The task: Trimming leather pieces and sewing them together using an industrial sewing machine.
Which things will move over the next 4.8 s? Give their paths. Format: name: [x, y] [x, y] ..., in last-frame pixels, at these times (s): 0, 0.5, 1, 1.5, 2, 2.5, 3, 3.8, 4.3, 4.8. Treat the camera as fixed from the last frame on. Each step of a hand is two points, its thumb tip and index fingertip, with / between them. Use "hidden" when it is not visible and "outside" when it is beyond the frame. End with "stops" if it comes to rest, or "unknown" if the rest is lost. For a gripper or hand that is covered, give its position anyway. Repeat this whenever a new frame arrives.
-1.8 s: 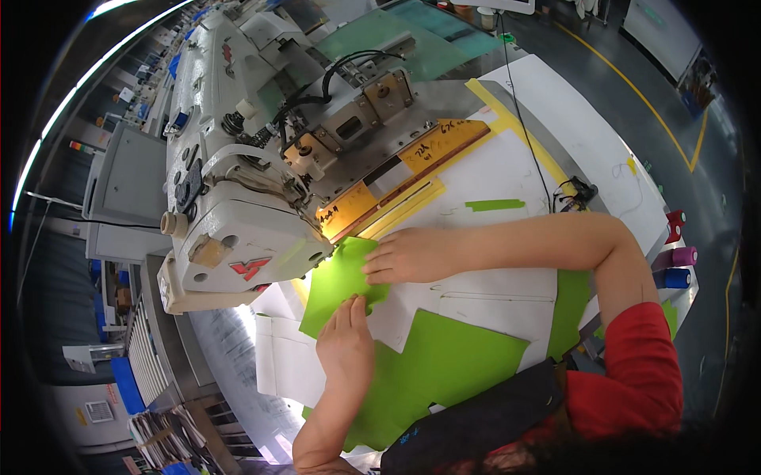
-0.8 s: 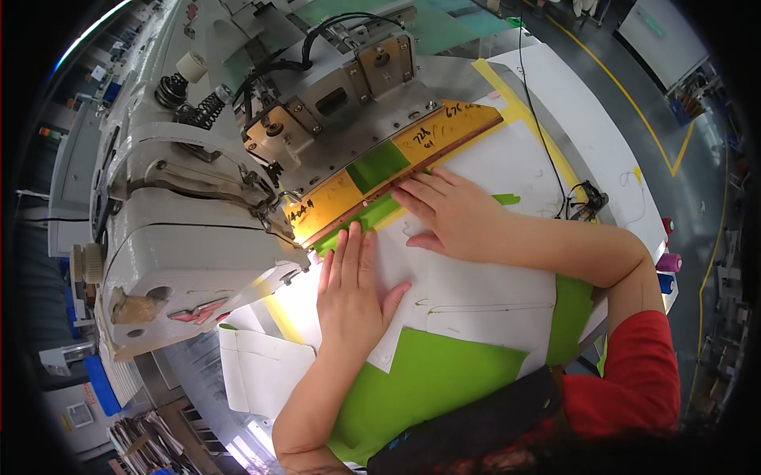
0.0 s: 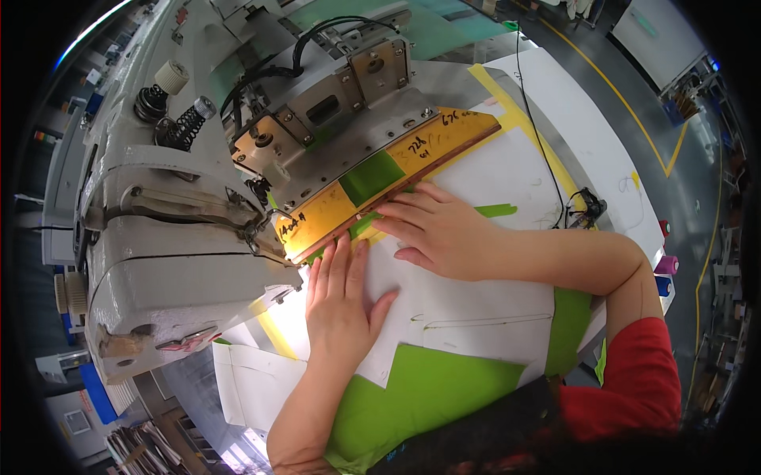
green leather piece with white backing: [430, 386] [430, 386] [430, 386] [430, 386] [430, 386] [430, 386] [430, 386] [430, 386] [455, 385] [441, 398]
right hand: [401, 257]/[382, 222] [417, 217]/[403, 206] [430, 236]/[421, 231] [395, 222]/[388, 214] [426, 250]/[411, 230] [419, 255]/[407, 214] [427, 254]/[412, 212] [431, 278]/[407, 246] [455, 312]/[424, 285] [454, 352]/[441, 323]

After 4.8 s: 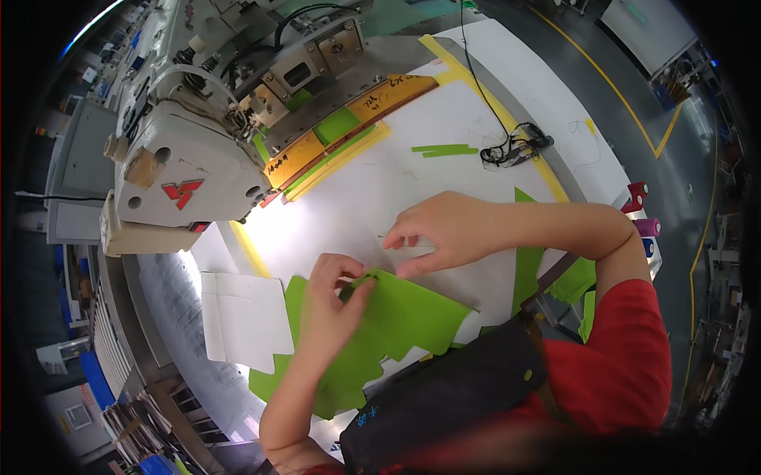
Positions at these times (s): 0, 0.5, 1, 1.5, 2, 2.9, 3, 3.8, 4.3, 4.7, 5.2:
green leather piece with white backing: [398, 318] [377, 259] [384, 259] [383, 262] [385, 262] [387, 263] [390, 262] [386, 260] [379, 255] [375, 256] [355, 209]
left hand: [369, 284]/[360, 268] [334, 251]/[332, 245] [341, 256]/[337, 249] [342, 258]/[339, 253] [340, 257]/[337, 251] [322, 254]/[320, 248] [320, 252]/[318, 246] [326, 246]/[325, 242] [335, 252]/[332, 247] [340, 254]/[338, 247] [326, 250]/[306, 230]
right hand: [406, 267]/[397, 246] [437, 219]/[446, 226] [430, 220]/[428, 214] [435, 224]/[430, 216] [458, 213]/[457, 208] [431, 224]/[432, 214] [431, 223]/[431, 213] [440, 210]/[441, 212] [442, 218]/[451, 216] [442, 170]/[451, 165] [353, 181]/[361, 177]

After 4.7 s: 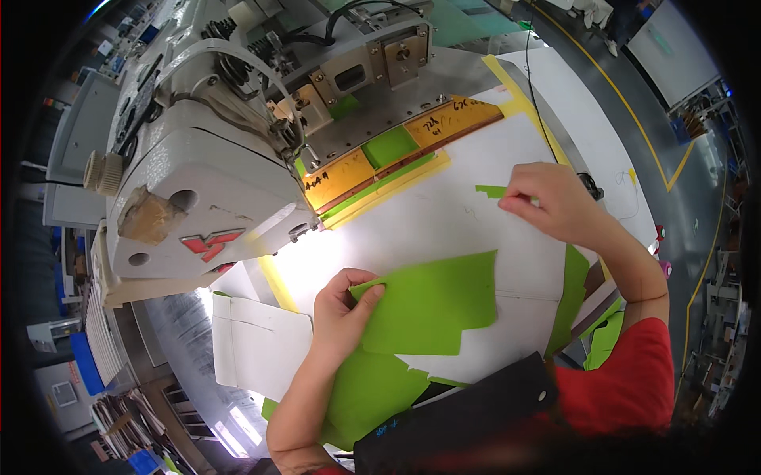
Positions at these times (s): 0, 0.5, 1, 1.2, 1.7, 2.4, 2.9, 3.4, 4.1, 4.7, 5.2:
green leather piece with white backing: [428, 302] [412, 248] [424, 279] [413, 241] [406, 233] [409, 235] [406, 229] [395, 227] [394, 227] [394, 236] [395, 234]
left hand: [379, 286]/[376, 278] [368, 285]/[350, 263] [388, 280]/[385, 264] [389, 270]/[379, 245] [383, 259]/[356, 222] [394, 261]/[359, 220] [392, 260]/[355, 218] [391, 260]/[352, 216] [392, 262]/[351, 216] [397, 263]/[354, 218] [399, 263]/[355, 218]
right hand: [504, 213]/[512, 207] [402, 208]/[409, 202] [417, 240]/[421, 228] [399, 200]/[409, 191] [375, 190]/[390, 179] [380, 187]/[400, 176] [403, 176]/[425, 162] [426, 223]/[414, 187] [428, 221]/[415, 177] [404, 239]/[384, 199] [413, 233]/[395, 191]

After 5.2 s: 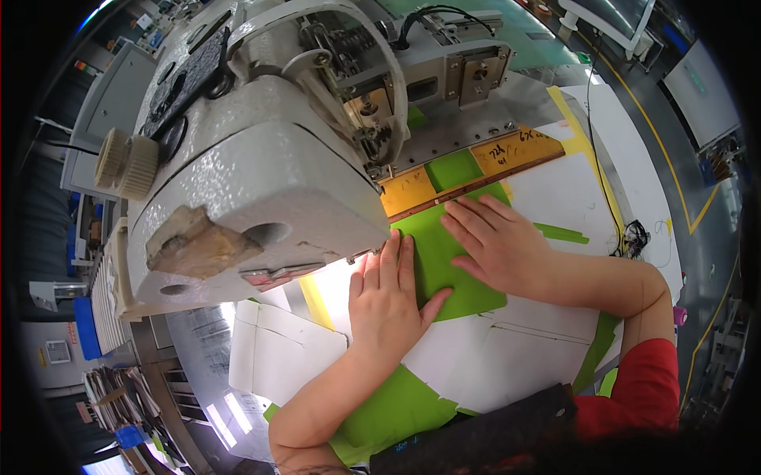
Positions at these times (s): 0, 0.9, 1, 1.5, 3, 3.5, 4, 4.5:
left hand: [442, 290]/[404, 240] [439, 289]/[402, 239] [439, 289]/[402, 239] [437, 292]/[401, 241] [426, 286]/[390, 248] [480, 276]/[459, 223] stops
right hand: [459, 261]/[449, 217] [462, 260]/[453, 217] [461, 259]/[453, 216] [462, 260]/[452, 219] [483, 255]/[474, 212] [502, 254]/[494, 214] stops

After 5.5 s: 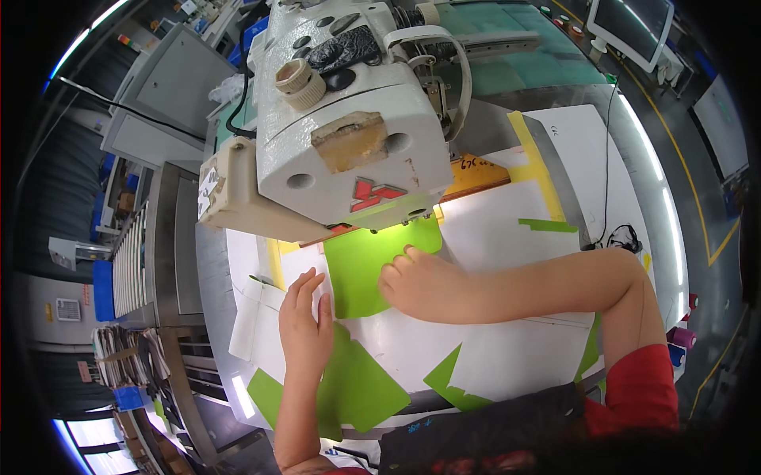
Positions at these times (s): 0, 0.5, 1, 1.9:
green leather piece with white backing: hidden [400, 195] [377, 278] [432, 329]
green leather piece with white backing: [375, 264] [374, 243] [355, 250] [426, 259]
left hand: [327, 297]/[323, 278] [330, 338]/[328, 319] [354, 320]/[318, 284] [349, 327]/[354, 318]
right hand: [414, 295]/[405, 284] [413, 257]/[403, 241] [418, 230]/[409, 211] [505, 210]/[487, 204]

